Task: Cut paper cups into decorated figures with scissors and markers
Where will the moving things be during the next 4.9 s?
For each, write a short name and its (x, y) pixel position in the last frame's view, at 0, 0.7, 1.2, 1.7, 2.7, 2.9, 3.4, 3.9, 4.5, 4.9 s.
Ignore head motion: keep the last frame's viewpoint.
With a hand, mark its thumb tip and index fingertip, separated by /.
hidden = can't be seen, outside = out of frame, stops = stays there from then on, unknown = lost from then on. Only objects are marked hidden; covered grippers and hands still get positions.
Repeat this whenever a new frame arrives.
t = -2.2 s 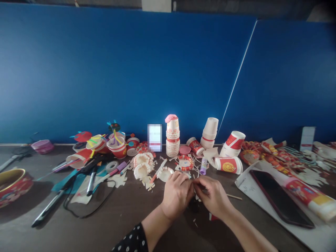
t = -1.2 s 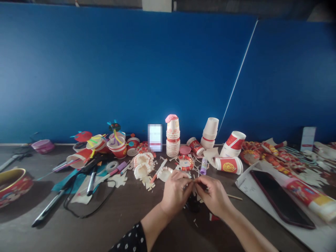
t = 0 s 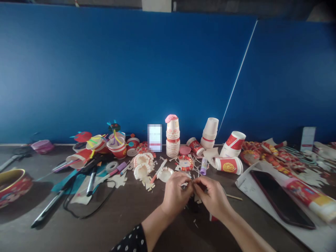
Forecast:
white paper figure body cutout: (196, 194) (197, 190) (196, 189) (192, 191) (187, 182) stops
purple glue stick: (204, 166) (204, 166) (204, 166) (204, 166) (208, 167) (209, 167) (200, 174) (201, 174) (198, 175) (202, 172)
left hand: (190, 182)/(194, 185) (187, 179)/(187, 187) (192, 181)/(193, 181) (189, 183)/(189, 185) (186, 179)/(186, 177) (186, 177)/(186, 173) stops
right hand: (195, 184)/(193, 188) (196, 178)/(195, 181) (196, 179)/(195, 178) (195, 181)/(193, 181) (207, 170)/(207, 165) (209, 168)/(211, 164) (202, 176)/(202, 171) (202, 176)/(202, 171) (199, 178)/(200, 172) (202, 175)/(203, 170)

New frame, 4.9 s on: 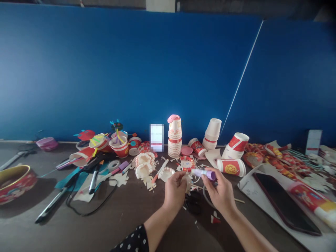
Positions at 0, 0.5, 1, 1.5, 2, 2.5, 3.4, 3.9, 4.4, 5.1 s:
white paper figure body cutout: (188, 183) (187, 183) (187, 183) (187, 183) (189, 183) (190, 184) (190, 182) (190, 183) (170, 199) (166, 204)
round white scalloped cup-bottom cutout: (167, 174) (167, 174) (167, 174) (167, 174) (167, 174) (167, 174) (170, 176) (169, 168) (162, 175) (163, 180)
left hand: (187, 178)/(188, 174) (188, 179)/(188, 174) (187, 179)/(188, 174) (187, 178)/(187, 176) (188, 177)/(187, 177) (190, 178)/(189, 176) (165, 173)/(165, 172) (166, 167)/(163, 165) (161, 173)/(160, 173) (164, 182)/(162, 177)
right hand: (204, 176)/(205, 171) (202, 179)/(201, 172) (202, 179)/(202, 172) (209, 173)/(209, 166) (211, 178)/(210, 173) (195, 182)/(193, 181) (196, 181)/(195, 183) (195, 182)/(195, 186) (171, 195)/(172, 198) (168, 198)/(170, 203)

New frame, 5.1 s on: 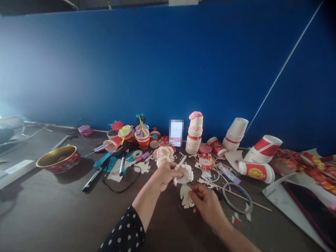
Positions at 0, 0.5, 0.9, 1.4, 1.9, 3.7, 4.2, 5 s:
white paper figure body cutout: (186, 196) (186, 197) (186, 197) (187, 196) (189, 195) (202, 195) (201, 192) (203, 196)
round white scalloped cup-bottom cutout: (184, 174) (184, 175) (184, 175) (184, 175) (187, 174) (199, 173) (196, 171) (199, 174)
left hand: (185, 175)/(183, 170) (186, 177)/(182, 172) (185, 177)/(183, 172) (185, 180)/(184, 172) (189, 180)/(186, 171) (202, 178)/(200, 183) (197, 175)/(197, 182) (200, 177)/(200, 183)
right hand: (189, 191)/(189, 196) (188, 191)/(189, 196) (189, 192)/(189, 196) (189, 191)/(189, 196) (190, 189)/(189, 193) (200, 180)/(199, 183) (204, 182)/(203, 182) (200, 181)/(199, 181)

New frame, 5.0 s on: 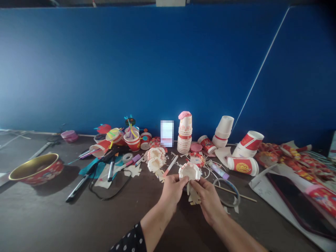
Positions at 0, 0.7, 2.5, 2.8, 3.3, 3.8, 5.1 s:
white paper figure body cutout: (193, 194) (193, 195) (192, 193) (192, 194) (192, 195) (193, 195) (185, 183)
round white scalloped cup-bottom cutout: (190, 173) (189, 174) (190, 173) (190, 173) (190, 173) (190, 173) (180, 165)
right hand: (190, 179)/(189, 180) (192, 178)/(187, 178) (192, 178)/(188, 178) (192, 179)/(186, 177) (191, 179)/(186, 178) (191, 178)/(187, 176) (193, 187)/(190, 184)

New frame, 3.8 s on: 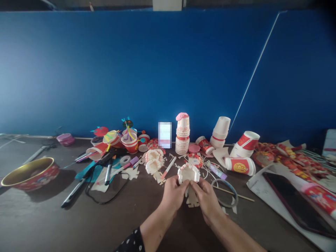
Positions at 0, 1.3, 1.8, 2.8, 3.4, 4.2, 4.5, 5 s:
white paper figure body cutout: (192, 197) (184, 185) (179, 186) (184, 201) (171, 185) (182, 193) (183, 197) (178, 195)
round white scalloped cup-bottom cutout: (188, 174) (178, 167) (179, 168) (186, 181) (172, 167) (182, 173) (185, 176) (178, 173)
black-handled scissors: hidden (196, 190) (191, 181) hidden (210, 184) stops
right hand: (189, 179)/(186, 177) (191, 189)/(188, 185) (195, 181)/(191, 181) (192, 177)/(190, 172) (183, 199)/(180, 180) (188, 183)/(188, 185) (187, 184)/(184, 181) (194, 183)/(191, 182)

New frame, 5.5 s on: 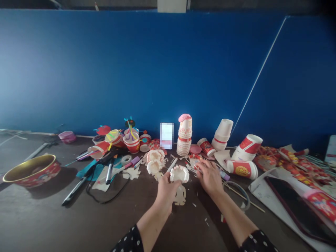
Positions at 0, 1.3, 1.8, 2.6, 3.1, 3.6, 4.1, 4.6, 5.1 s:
white paper figure body cutout: (180, 195) (179, 194) (180, 194) (182, 192) (187, 195) (186, 196) (188, 198) (185, 195) (188, 196)
red and white cut cup remnant: (197, 163) (208, 161) (208, 161) (202, 162) stops
left hand: (182, 181)/(180, 174) (181, 180)/(178, 175) (182, 179)/(177, 171) (181, 178)/(178, 172) (185, 179)/(184, 175) (186, 180)/(185, 185) stops
right hand: (199, 169)/(195, 164) (213, 162)/(213, 158) (212, 168)/(208, 164) (197, 175)/(195, 172) (186, 182)/(185, 185) (187, 181)/(183, 183) stops

